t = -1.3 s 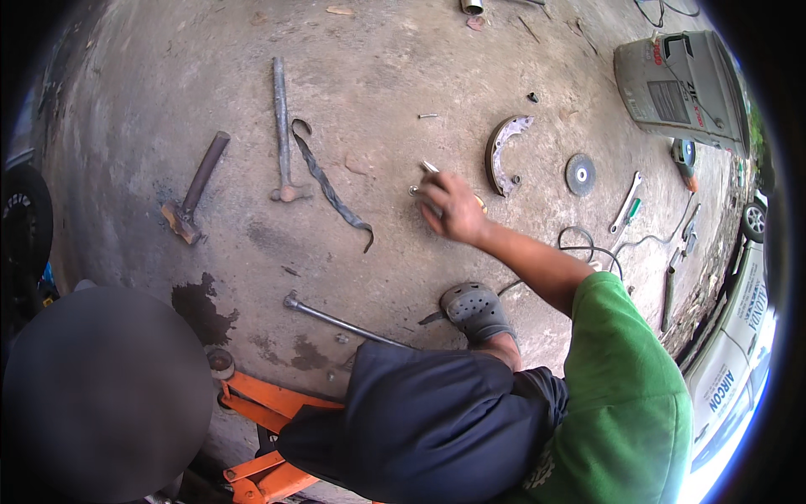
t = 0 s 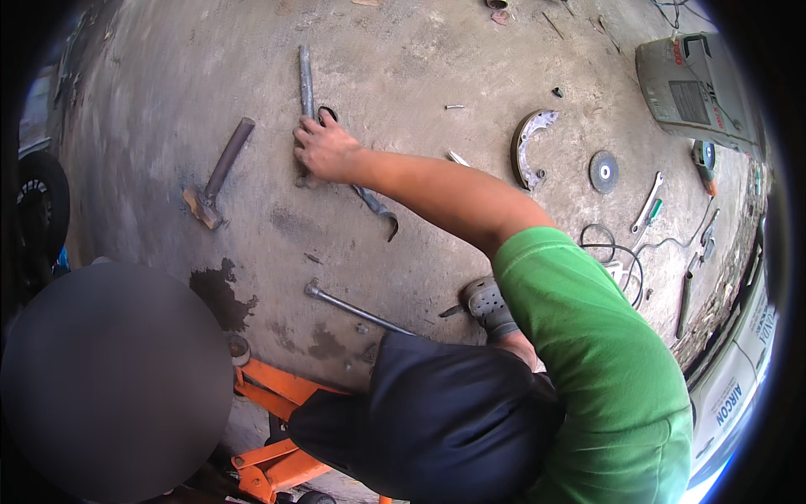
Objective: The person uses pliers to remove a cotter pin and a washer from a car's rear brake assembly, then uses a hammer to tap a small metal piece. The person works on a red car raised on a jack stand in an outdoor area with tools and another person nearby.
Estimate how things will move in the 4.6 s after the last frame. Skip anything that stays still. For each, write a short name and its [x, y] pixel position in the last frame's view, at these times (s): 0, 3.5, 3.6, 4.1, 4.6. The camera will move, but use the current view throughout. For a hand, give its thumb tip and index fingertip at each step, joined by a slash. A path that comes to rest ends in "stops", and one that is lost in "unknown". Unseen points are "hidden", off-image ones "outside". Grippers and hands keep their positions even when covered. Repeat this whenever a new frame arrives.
ball-peen hammer with grey metal handle: [307, 116] [493, 101] [498, 101] [513, 78] [524, 98]
right hand: [312, 162]/[305, 154] [489, 105]/[498, 104] [494, 107]/[500, 102] [512, 82]/[514, 72] [448, 94]/[450, 96]

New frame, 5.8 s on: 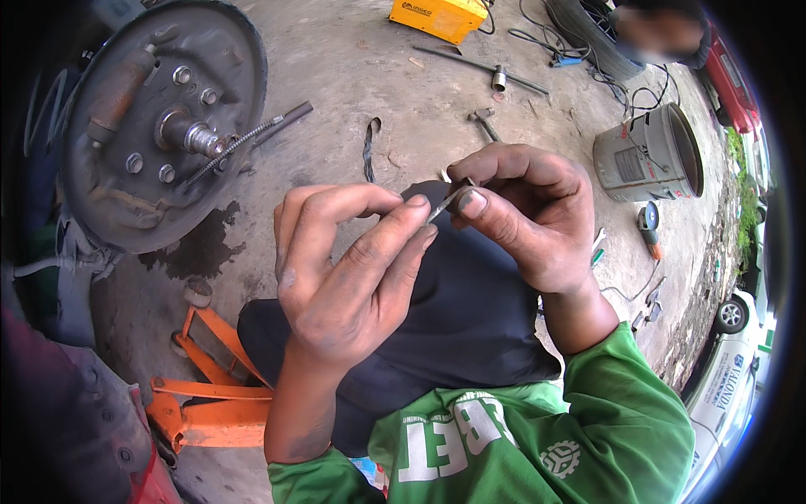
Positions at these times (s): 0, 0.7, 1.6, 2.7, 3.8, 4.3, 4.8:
small metal pin: [442, 207] [445, 219] [646, 77] [576, 78] hidden hidden hidden
left hand: [424, 231]/[424, 197] [408, 229]/[417, 212] [93, 140]/[83, 128] [97, 130]/[81, 120] [75, 132]/[70, 138] [69, 182]/[75, 169] [138, 303]/[114, 278]
right hand: [463, 210]/[454, 174] [455, 240]/[455, 215] [645, 87]/[627, 72] [570, 91]/[561, 95] [311, 424]/[285, 385] [355, 306]/[349, 298] [486, 359]/[474, 334]

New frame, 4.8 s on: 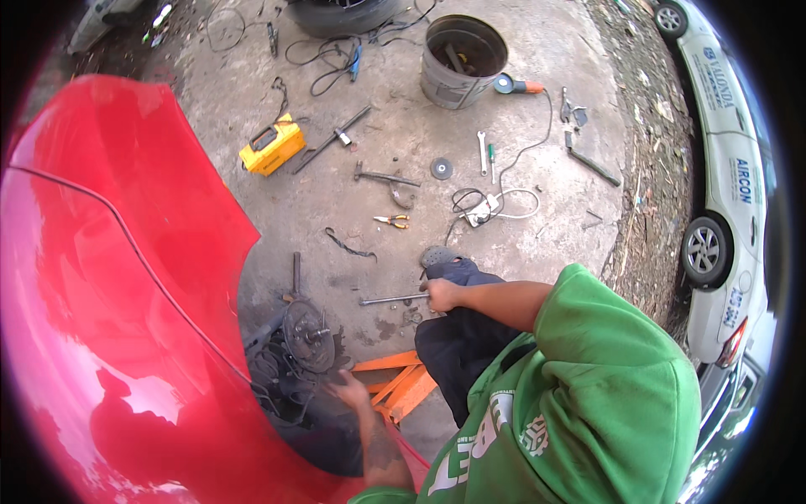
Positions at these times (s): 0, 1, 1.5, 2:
left hand: [345, 370]/[331, 377] [461, 358]/[457, 357] [590, 277]/[571, 290] [689, 158]/[665, 168]
right hand: [432, 300]/[426, 294] [601, 333]/[595, 331] [661, 278]/[656, 269] [671, 225]/[664, 220]

